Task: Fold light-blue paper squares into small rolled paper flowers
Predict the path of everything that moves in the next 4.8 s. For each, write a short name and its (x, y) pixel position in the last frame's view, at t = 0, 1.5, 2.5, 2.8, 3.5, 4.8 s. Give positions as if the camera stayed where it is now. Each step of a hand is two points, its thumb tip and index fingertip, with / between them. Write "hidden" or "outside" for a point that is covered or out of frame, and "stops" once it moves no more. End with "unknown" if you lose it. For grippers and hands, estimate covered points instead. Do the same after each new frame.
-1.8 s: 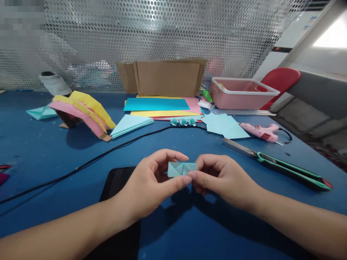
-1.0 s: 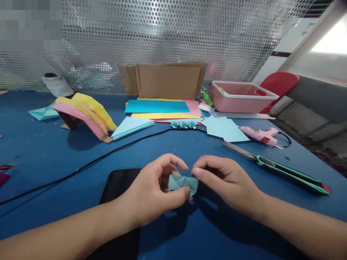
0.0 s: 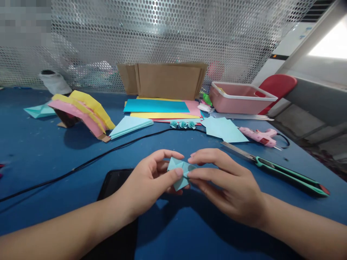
folded light-blue paper: (182, 173) (180, 173) (181, 181) (182, 180) (185, 187) (188, 179)
left hand: (188, 168)/(183, 161) (186, 177)/(180, 169) (189, 184)/(186, 172) (191, 184)/(186, 171) (187, 182)/(187, 170) (192, 183)/(187, 190)
right hand: (199, 176)/(189, 180) (193, 177)/(193, 181) (191, 182)/(192, 184) (192, 182)/(194, 184) (196, 181)/(184, 182) (196, 183)/(195, 192)

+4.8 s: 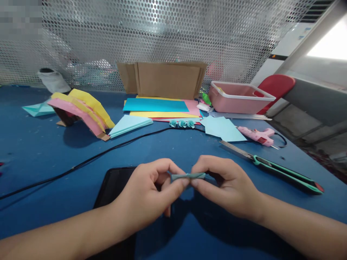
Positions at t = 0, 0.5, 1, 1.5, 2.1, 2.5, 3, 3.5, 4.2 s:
folded light-blue paper: (187, 176) (182, 167) (182, 174) (179, 175) (185, 173) (184, 173) (183, 173) (182, 179) (179, 169)
left hand: (191, 180)/(186, 187) (185, 168)/(175, 154) (187, 178)/(183, 165) (190, 176)/(178, 171) (187, 172)/(180, 166) (186, 169)/(181, 167) (192, 177)/(180, 171) (192, 179)/(185, 172) (191, 179)/(181, 158)
right hand: (194, 180)/(194, 188) (196, 167)/(193, 168) (195, 169)/(192, 168) (192, 174)/(184, 173) (190, 167)/(195, 169) (185, 171)/(196, 180) (190, 170)/(194, 184) (191, 178)/(196, 190) (188, 179)/(188, 174)

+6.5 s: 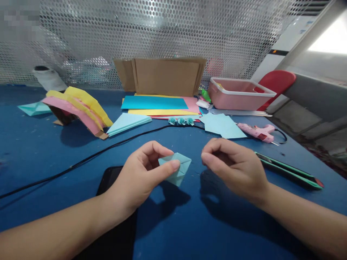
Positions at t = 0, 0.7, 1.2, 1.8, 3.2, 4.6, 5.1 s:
folded light-blue paper: (176, 168) (183, 175) (183, 175) (179, 167) (174, 168) stops
left hand: (182, 162)/(167, 159) (189, 177)/(173, 168) (190, 176)/(176, 170) (186, 172)/(184, 158) (178, 166)/(179, 160) (188, 174)/(178, 166) (187, 173)/(175, 164)
right hand: (202, 158)/(204, 165) (187, 166)/(188, 161) (187, 167)/(188, 161) (185, 178)/(193, 174) (185, 184)/(185, 177) (182, 172)/(193, 174) (181, 181)/(193, 181)

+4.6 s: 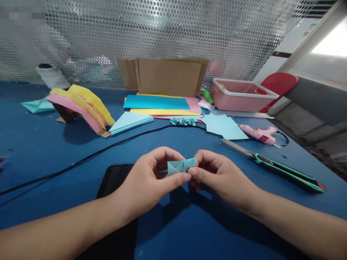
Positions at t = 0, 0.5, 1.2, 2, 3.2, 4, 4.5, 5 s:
folded light-blue paper: (182, 167) (181, 166) (183, 169) (181, 173) (185, 173) (181, 170) (186, 178) (185, 177)
left hand: (193, 174)/(183, 166) (192, 173)/(180, 163) (193, 178)/(188, 165) (184, 163)/(181, 160) (190, 180)/(183, 164) (190, 176)/(184, 167) (190, 177)/(189, 157) (188, 166)/(190, 157)
right hand: (187, 172)/(197, 173) (186, 180)/(197, 181) (196, 166)/(184, 162) (198, 170)/(192, 176) (193, 178)/(195, 182) (196, 172)/(193, 176) (195, 174)/(192, 178) (197, 180)/(187, 181)

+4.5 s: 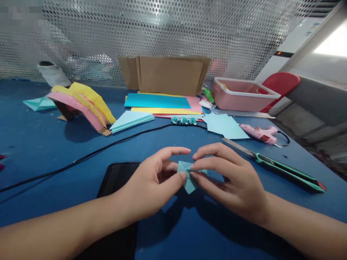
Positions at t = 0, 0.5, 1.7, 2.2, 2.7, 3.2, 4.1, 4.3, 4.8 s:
folded light-blue paper: (188, 176) (187, 175) (191, 168) (193, 176) (194, 185) (194, 182) (188, 179) (188, 178) (194, 165)
left hand: (191, 174)/(190, 156) (189, 164)/(191, 155) (193, 175)/(187, 180) (197, 173)/(190, 176) (198, 191)/(178, 171) (197, 187)/(185, 176) (194, 175)/(176, 161) (195, 171)/(180, 156) (192, 170)/(175, 150)
right hand: (196, 172)/(193, 175) (199, 177)/(188, 179) (197, 171)/(197, 178) (208, 176)/(200, 177) (191, 186)/(196, 184) (189, 182)/(182, 167) (192, 185)/(192, 178) (189, 180)/(198, 179) (196, 171)/(208, 159)

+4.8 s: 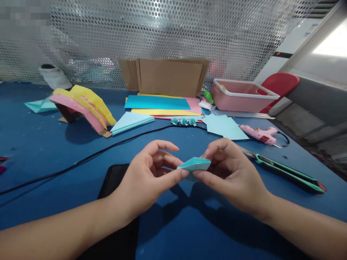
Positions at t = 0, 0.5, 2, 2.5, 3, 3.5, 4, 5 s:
folded light-blue paper: (194, 166) (193, 161) (186, 172) (187, 174) (189, 177) (178, 164) (182, 174) (184, 173)
left hand: (192, 172)/(175, 152) (187, 162)/(180, 149) (189, 174)/(186, 180) (187, 170)/(187, 181) (189, 176)/(183, 188) (177, 160)/(171, 171) (194, 190)/(181, 176) (185, 162)/(183, 158)
right hand: (195, 172)/(207, 160) (198, 162)/(205, 151) (196, 172)/(197, 165) (200, 177)/(189, 180) (193, 177)/(197, 182) (204, 160)/(215, 170) (193, 177)/(196, 174) (195, 171)/(192, 159)

